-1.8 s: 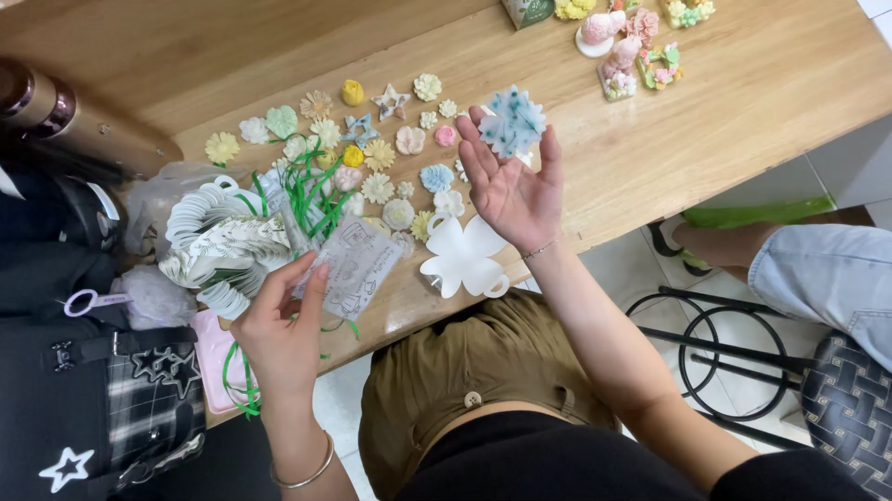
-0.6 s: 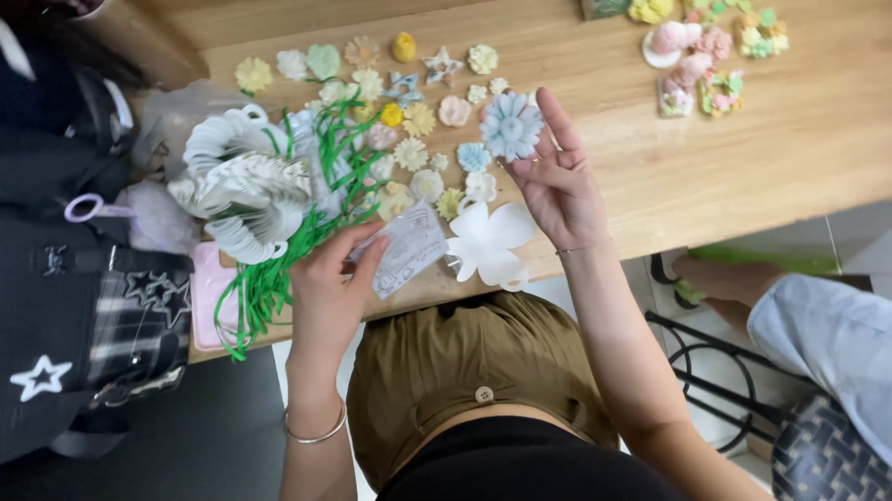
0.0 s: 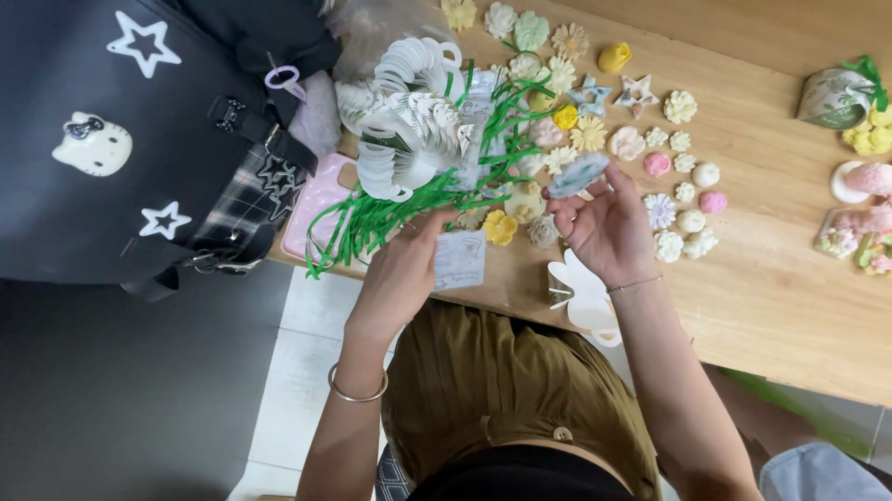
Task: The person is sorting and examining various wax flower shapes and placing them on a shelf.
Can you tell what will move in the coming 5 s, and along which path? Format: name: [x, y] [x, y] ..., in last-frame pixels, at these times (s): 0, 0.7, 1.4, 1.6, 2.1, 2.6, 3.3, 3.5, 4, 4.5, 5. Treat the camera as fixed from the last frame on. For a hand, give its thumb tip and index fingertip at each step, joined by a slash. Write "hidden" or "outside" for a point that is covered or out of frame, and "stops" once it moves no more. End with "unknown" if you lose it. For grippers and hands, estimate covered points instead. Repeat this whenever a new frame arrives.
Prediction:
blue wax flower: [577, 175] [644, 162] [668, 82] [666, 78] [660, 68] [654, 58] stops
small printed plastic bag: [457, 259] [487, 250] [500, 235] [503, 237] [510, 219] [623, 162] [657, 285] [631, 331] [652, 296] [598, 262] [492, 163]
left hand: [430, 247]/[449, 212] [445, 246]/[489, 228] [492, 237]/[495, 223] [500, 230]/[495, 226] [498, 219]/[501, 198] [600, 176]/[603, 145] [684, 293]/[660, 205] [623, 299]/[598, 293] [584, 245]/[558, 244] [445, 184]/[402, 136] [444, 144]/[374, 110]
right hand: [616, 167]/[576, 167] [643, 183]/[658, 161] [650, 97]/[678, 82] [641, 91]/[669, 69] [638, 67]/[658, 43] [706, 178]/[661, 155] [690, 287]/[677, 280] [674, 296]/[666, 286] [711, 287]/[712, 267] [628, 262]/[634, 255] [518, 178]/[518, 155]

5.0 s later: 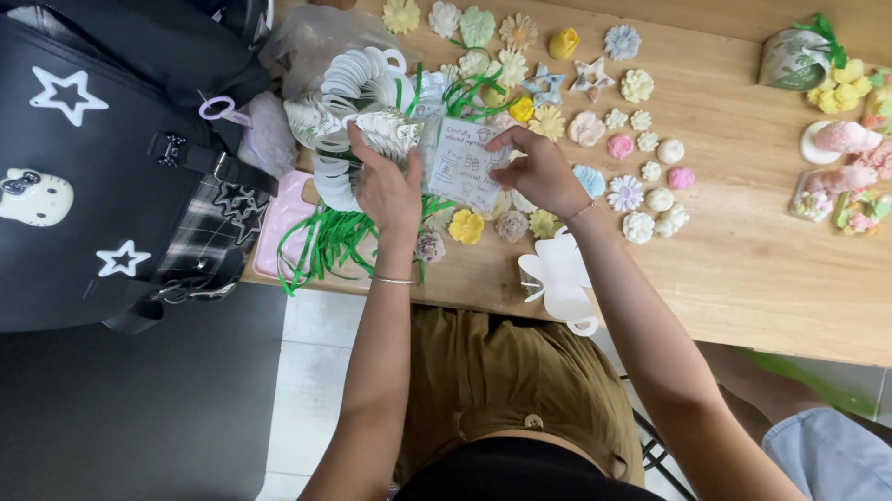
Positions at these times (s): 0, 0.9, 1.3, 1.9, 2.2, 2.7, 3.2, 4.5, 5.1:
small printed plastic bag: [466, 163] [433, 129] hidden hidden hidden hidden hidden hidden hidden
unfolded white petal-shaped paper box: [562, 281] [562, 281] [562, 281] [558, 262] [553, 268] [565, 178] [269, 110] [347, 132] hidden
left hand: [418, 149]/[343, 124] [420, 163]/[349, 133] [426, 180]/[386, 140] [349, 177]/[347, 161] [313, 155]/[306, 138] [332, 136]/[326, 144] [353, 163]/[351, 150] [363, 162]/[320, 88] [359, 155]/[300, 61]
right hand: [493, 176]/[491, 152] [433, 130]/[437, 102] [626, 225]/[624, 217] [583, 286]/[594, 258] [602, 292]/[605, 266] [592, 199]/[595, 162] [309, 183]/[297, 135] [384, 195]/[382, 149] [533, 231]/[529, 218]

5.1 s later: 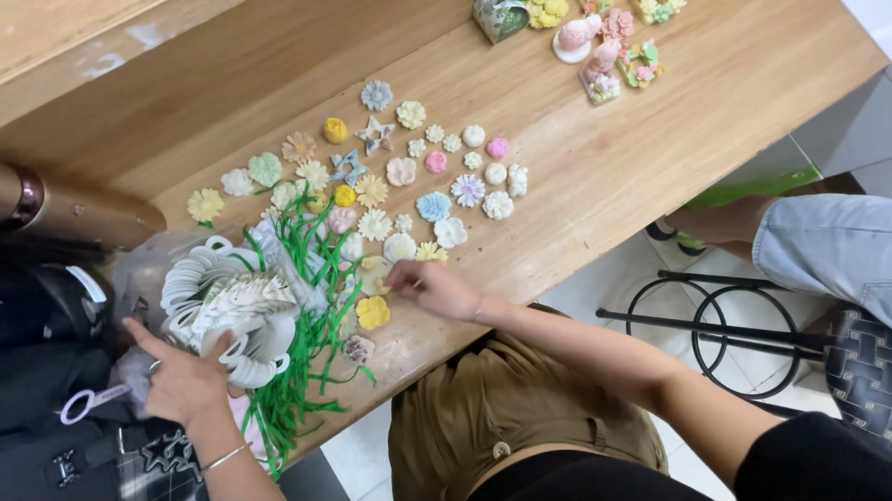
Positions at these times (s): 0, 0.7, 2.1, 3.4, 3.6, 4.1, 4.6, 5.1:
green leaf-print gift box: [500, 17] [500, 17] [491, 244] [470, 290] [467, 289] [484, 302] [481, 298] [474, 299]
green ribbon: outside outside [483, 219] [460, 276] [463, 257] [456, 271] [458, 268] [443, 260]
left hand: [232, 344]/[121, 324] [427, 259]/[414, 238] [492, 236]/[467, 209] [455, 321]/[406, 270] [474, 319]/[450, 263] [493, 304]/[471, 293] [503, 317]/[461, 288] [492, 314]/[450, 297]
right hand: [401, 292]/[390, 285] [543, 39]/[548, 27] [508, 226]/[504, 218] [473, 294]/[472, 283] [475, 268]/[471, 266] [479, 289]/[482, 279] [477, 289]/[479, 280] [486, 273]/[488, 265]

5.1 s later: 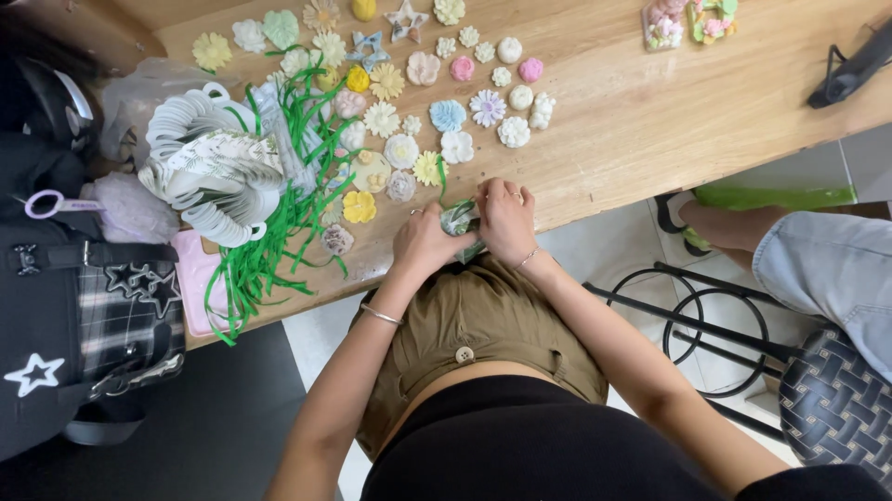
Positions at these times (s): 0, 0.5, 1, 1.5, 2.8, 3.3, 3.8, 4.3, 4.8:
green leaf-print gift box: [463, 227] [444, 215] [441, 211] [441, 211] [441, 211] [435, 212] [430, 222] [443, 205] [449, 206]
green ribbon: [443, 184] [499, 173] [446, 215] [424, 225] hidden hidden hidden hidden hidden
left hand: [475, 239]/[439, 214] [456, 233]/[417, 205] [474, 245]/[416, 159] [400, 245]/[398, 242] [260, 231]/[267, 249] [420, 220]/[408, 215] [425, 224]/[426, 226] [438, 212]/[437, 200] [436, 213]/[435, 212]
right hand: [480, 200]/[485, 192] [554, 150]/[551, 152] [465, 225]/[465, 223] [457, 211]/[452, 206] unknown

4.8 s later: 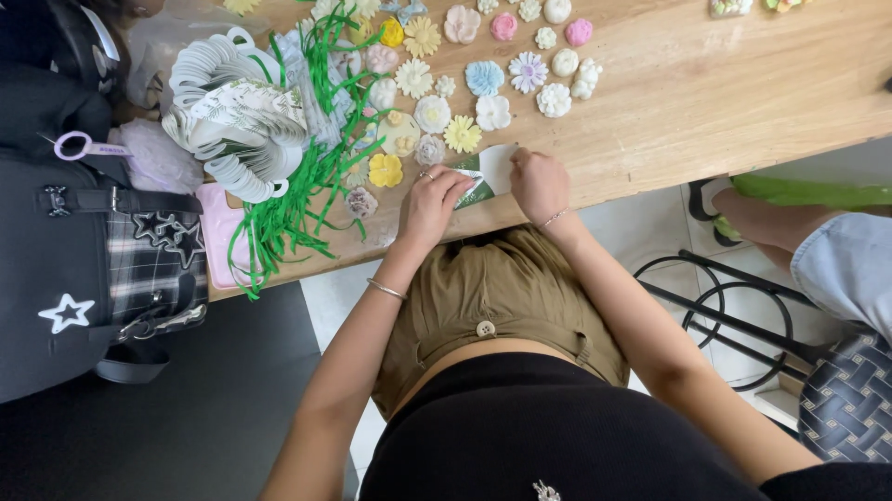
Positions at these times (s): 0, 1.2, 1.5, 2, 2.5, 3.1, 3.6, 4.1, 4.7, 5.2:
green leaf-print gift box: [481, 177] [470, 191] [470, 197] [483, 204] stops
small printed plastic bag: hidden [473, 183] [464, 184] [488, 160] [528, 137] [531, 154] [512, 154] [492, 144] [491, 128] [487, 121]
pale green wax flower: hidden [473, 185] [464, 184] [488, 162] [531, 139] [522, 160] [498, 157] [471, 144] [476, 129] [476, 125]
left hand: [469, 184]/[467, 182] [427, 210]/[436, 187] [427, 214]/[444, 168] [466, 173]/[438, 120] [526, 144]/[527, 114] [514, 160]/[511, 146] [496, 153]/[478, 136] [474, 143]/[453, 119] [473, 124]/[448, 99] [473, 120]/[450, 94]
right hand: [517, 163]/[516, 162] [476, 197]/[481, 168] [463, 207]/[468, 159] [476, 189]/[501, 143] [564, 156]/[576, 96] [558, 155]/[538, 126] [535, 151]/[535, 134] [547, 154]/[560, 161] [575, 136]/[543, 155] [540, 135]/[537, 120]

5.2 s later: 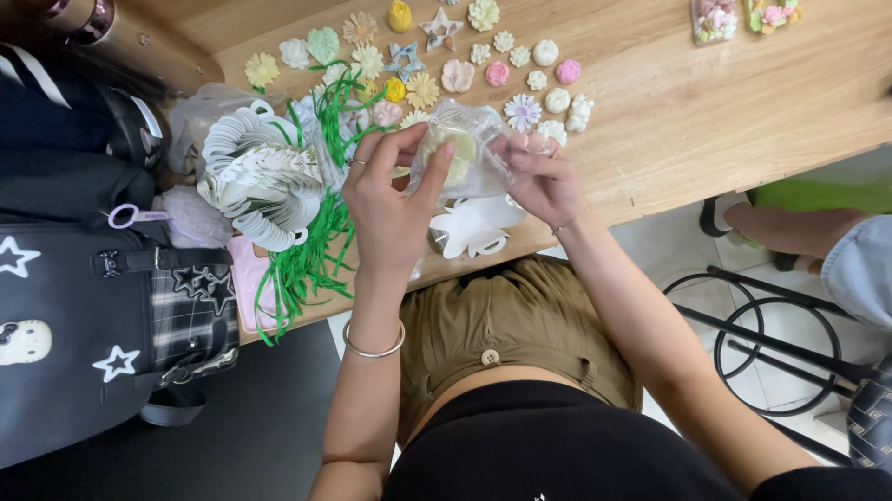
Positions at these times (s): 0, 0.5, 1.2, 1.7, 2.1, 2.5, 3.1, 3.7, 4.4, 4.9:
small printed plastic bag: [467, 150] [488, 143] [406, 127] [305, 167] [338, 171] [354, 180] [355, 193] [360, 200] [441, 246] [444, 266]
pale green wax flower: [450, 154] [475, 153] [503, 138] [535, 87] [546, 73] [533, 65] [527, 79] [515, 97] [487, 111] [470, 144]
left hand: [447, 151]/[424, 130] [477, 145]/[453, 123] [370, 125]/[343, 113] [273, 168]/[226, 148] [310, 169]/[274, 146] [329, 178]/[305, 159] [332, 182]/[314, 162] [333, 186]/[318, 166] [434, 204]/[434, 196] [481, 190]/[428, 133]
right hand: [523, 158]/[519, 145] [519, 159]/[481, 129] [520, 154]/[496, 121] [526, 106]/[531, 42] [510, 105]/[533, 41] [513, 91]/[531, 47] [524, 74]/[516, 56] [516, 74]/[495, 64] [467, 131]/[466, 94] [453, 145]/[449, 128]

